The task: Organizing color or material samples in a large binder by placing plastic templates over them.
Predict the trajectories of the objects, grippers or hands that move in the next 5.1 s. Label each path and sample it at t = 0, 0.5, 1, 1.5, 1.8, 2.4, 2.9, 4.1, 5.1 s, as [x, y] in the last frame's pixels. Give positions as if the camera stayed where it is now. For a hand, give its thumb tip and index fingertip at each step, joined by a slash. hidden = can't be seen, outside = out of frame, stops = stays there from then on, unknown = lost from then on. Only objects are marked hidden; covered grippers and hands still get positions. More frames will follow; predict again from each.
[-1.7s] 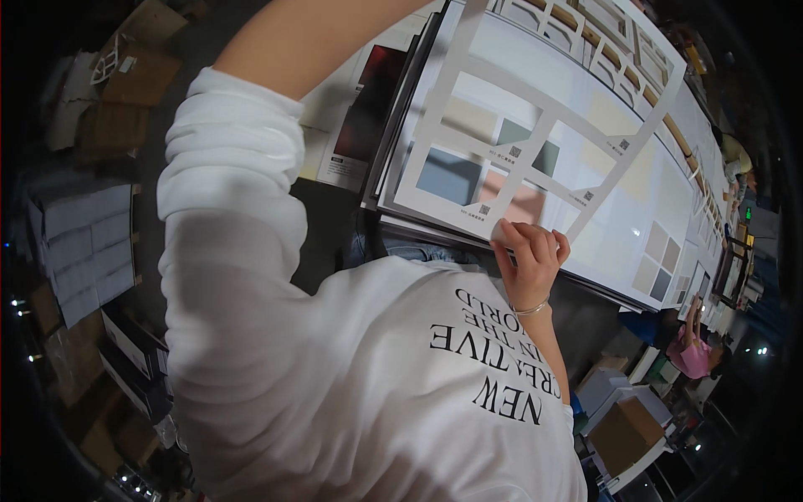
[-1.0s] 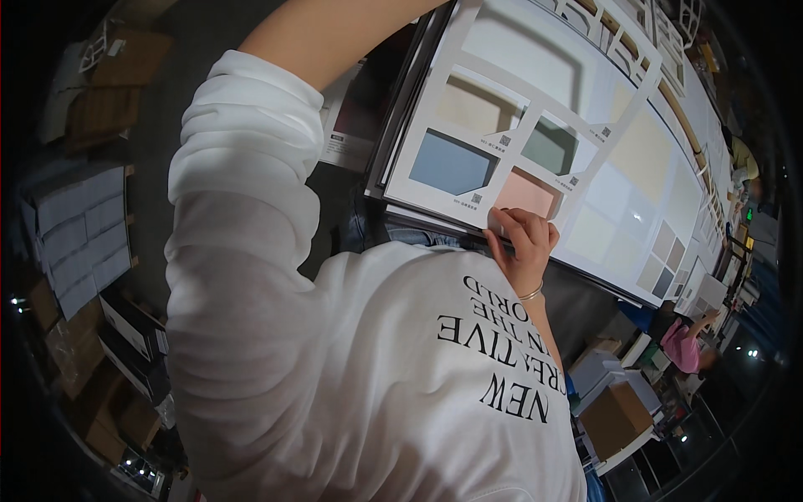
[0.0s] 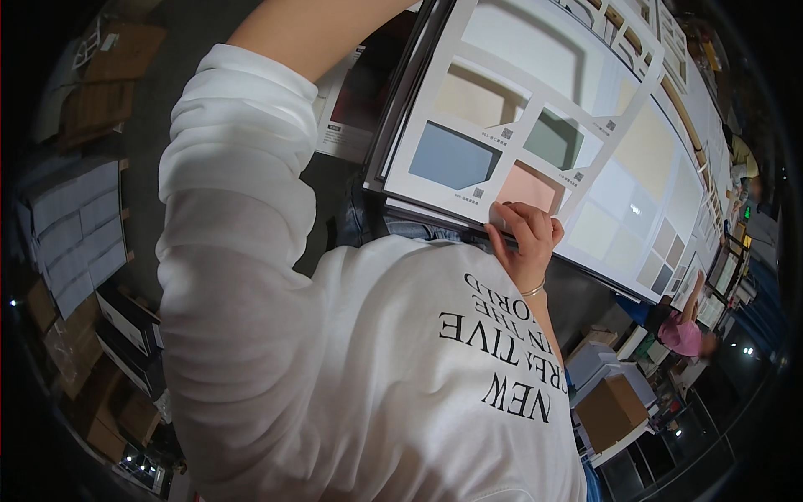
left hand: outside outside outside outside outside [540, 2]/outside [534, 5]/outside [465, 21]/[481, 3] [497, 28]/outside

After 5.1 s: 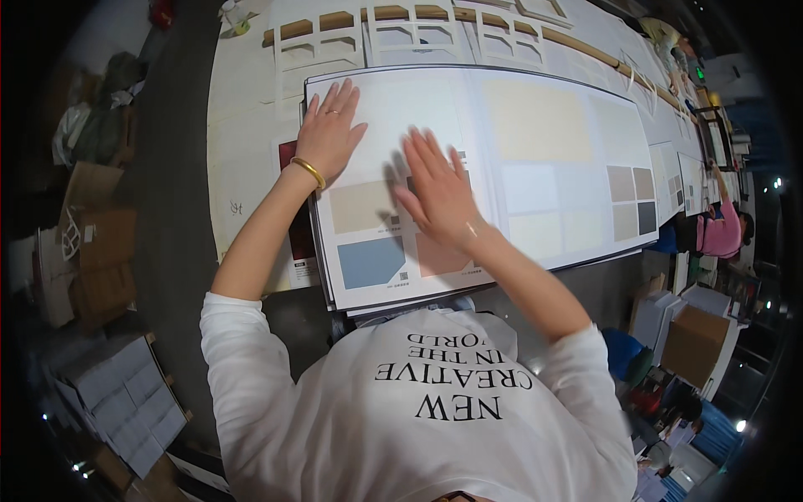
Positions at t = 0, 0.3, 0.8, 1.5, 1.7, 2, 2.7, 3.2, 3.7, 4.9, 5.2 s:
white cut-out template sheet: [511, 44] [511, 44] [511, 44] [511, 44] [511, 44] [511, 44] [511, 44] [511, 44] [511, 44] [511, 44] [501, 62]
left hand: [359, 122]/[353, 87] [341, 115]/[334, 85] [339, 113]/[331, 84] [335, 112]/[333, 81] [333, 113]/[332, 83] [331, 110]/[330, 80] [336, 196]/[318, 161] [349, 274]/[331, 241] [358, 282]/[336, 248] [493, 64]/[492, 50] [481, 73]/[477, 59]
right hand: [400, 194]/[409, 141] [347, 117]/[364, 81] [418, 111]/[429, 74] [434, 128]/[443, 90] [437, 71]/[446, 46] [434, 105]/[434, 70] [455, 285]/[455, 235] [403, 289]/[386, 244] unknown

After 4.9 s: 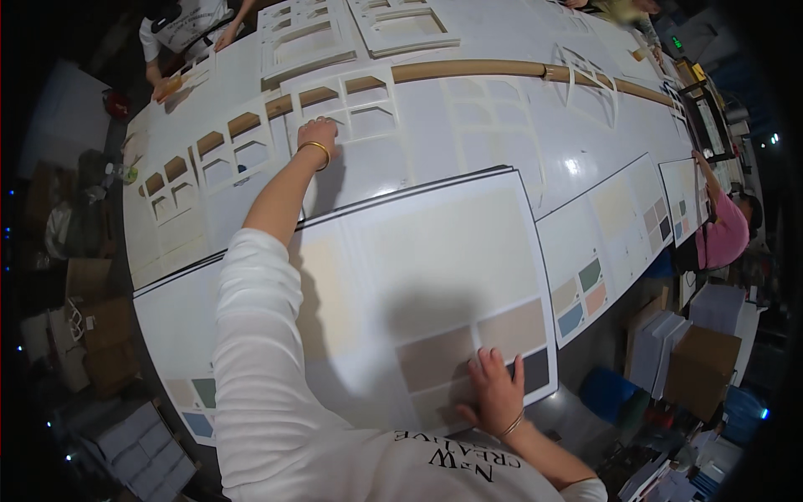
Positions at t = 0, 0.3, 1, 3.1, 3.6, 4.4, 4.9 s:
white cut-out template sheet: [349, 136] [348, 143] [360, 103] outside outside [234, 399] [263, 414]
left hand: [335, 152]/[332, 133] [334, 162]/[331, 143] [320, 94]/[316, 81] [82, 341]/[49, 309] [80, 345]/[55, 306] unknown
right hand: [454, 406]/[467, 361] [443, 420]/[455, 380] [443, 406]/[456, 364] outside outside [349, 425]/[337, 421] [343, 447]/[334, 445]

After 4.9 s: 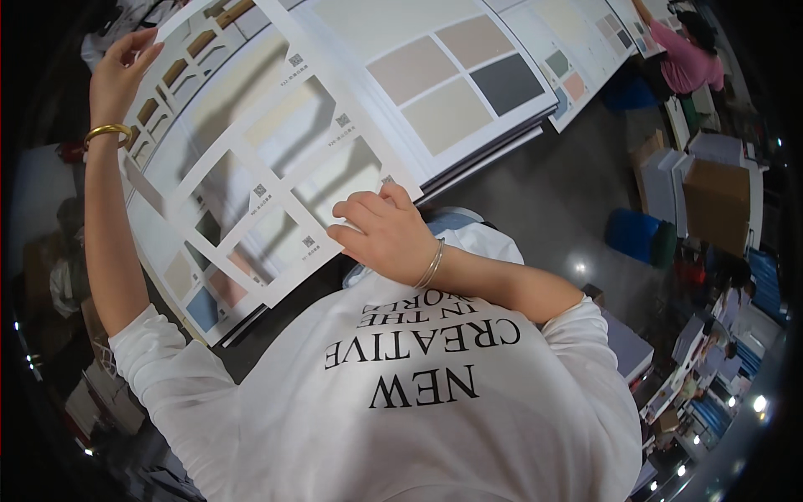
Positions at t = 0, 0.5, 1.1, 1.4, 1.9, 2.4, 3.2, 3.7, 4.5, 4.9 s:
white cut-out template sheet: [233, 136] [263, 127] [264, 133] [264, 133] [264, 134] [262, 133] [290, 110] [293, 112] [289, 116] [288, 119]
left hand: [158, 44]/[153, 31] [190, 47]/[185, 34] [196, 52]/[192, 40] [197, 53]/[192, 42] [198, 53]/[194, 42] [198, 52]/[194, 40] [219, 40]/[211, 33] [219, 41]/[211, 36] [221, 46]/[212, 40] [221, 48]/[212, 42]
right hand: [351, 242]/[337, 231] [363, 231]/[345, 220] [365, 232]/[347, 218] [365, 231]/[348, 219] [367, 230]/[348, 219] [367, 230]/[346, 218] [388, 220]/[356, 210] [388, 220]/[356, 211] [389, 221]/[357, 209] [382, 221]/[363, 215]

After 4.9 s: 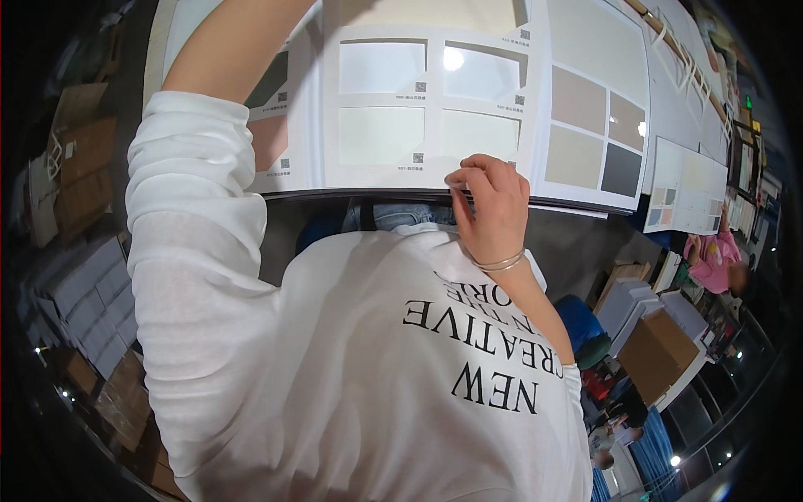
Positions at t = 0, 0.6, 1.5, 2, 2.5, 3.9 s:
right hand: [462, 192]/[456, 176] [511, 222]/[508, 198] [437, 139]/[440, 93] [424, 90]/[443, 47] [415, 106]/[426, 55] outside

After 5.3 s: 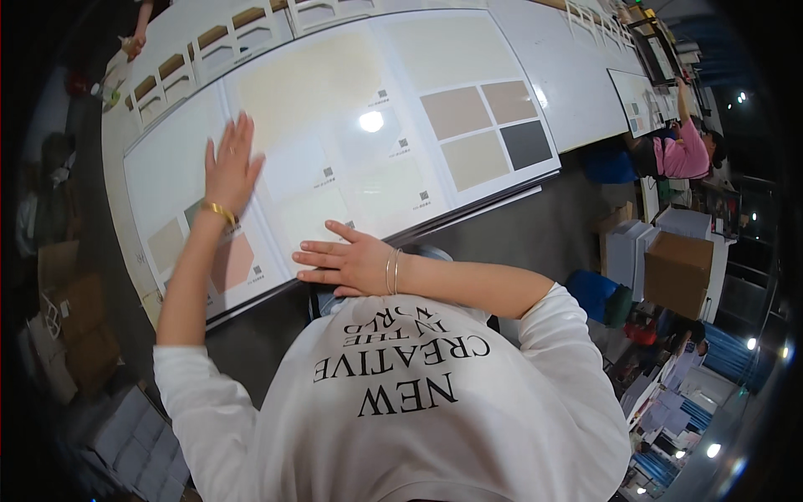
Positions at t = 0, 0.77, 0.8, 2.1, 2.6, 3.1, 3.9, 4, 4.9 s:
white cut-out template sheet: [177, 210] [177, 210] [177, 210] [177, 210] [292, 153] [432, 106] [554, 121] [563, 115] [542, 117]
white cut-out template sheet: [322, 124] [322, 124] [322, 124] [322, 124] [455, 99] [549, 110] [580, 111] stops
large fold-out color sample board: [322, 124] [322, 124] [322, 124] [320, 124] [449, 107] [527, 117] [570, 116] [578, 111] [576, 112]
left hand: [252, 160]/[245, 122] [320, 276]/[302, 238] [320, 276]/[302, 238] [171, 267]/[151, 268] [252, 247]/[213, 229] [353, 179]/[351, 164] [576, 179]/[574, 167] [566, 178]/[567, 164] [441, 185]/[439, 164]
right hand: [334, 294]/[299, 273] [251, 92]/[250, 60] [250, 93]/[248, 62] [547, 145]/[553, 146] [614, 157]/[607, 153] [597, 173]/[590, 167] [567, 178]/[558, 174] [571, 172]/[566, 169] [567, 160]/[569, 161]

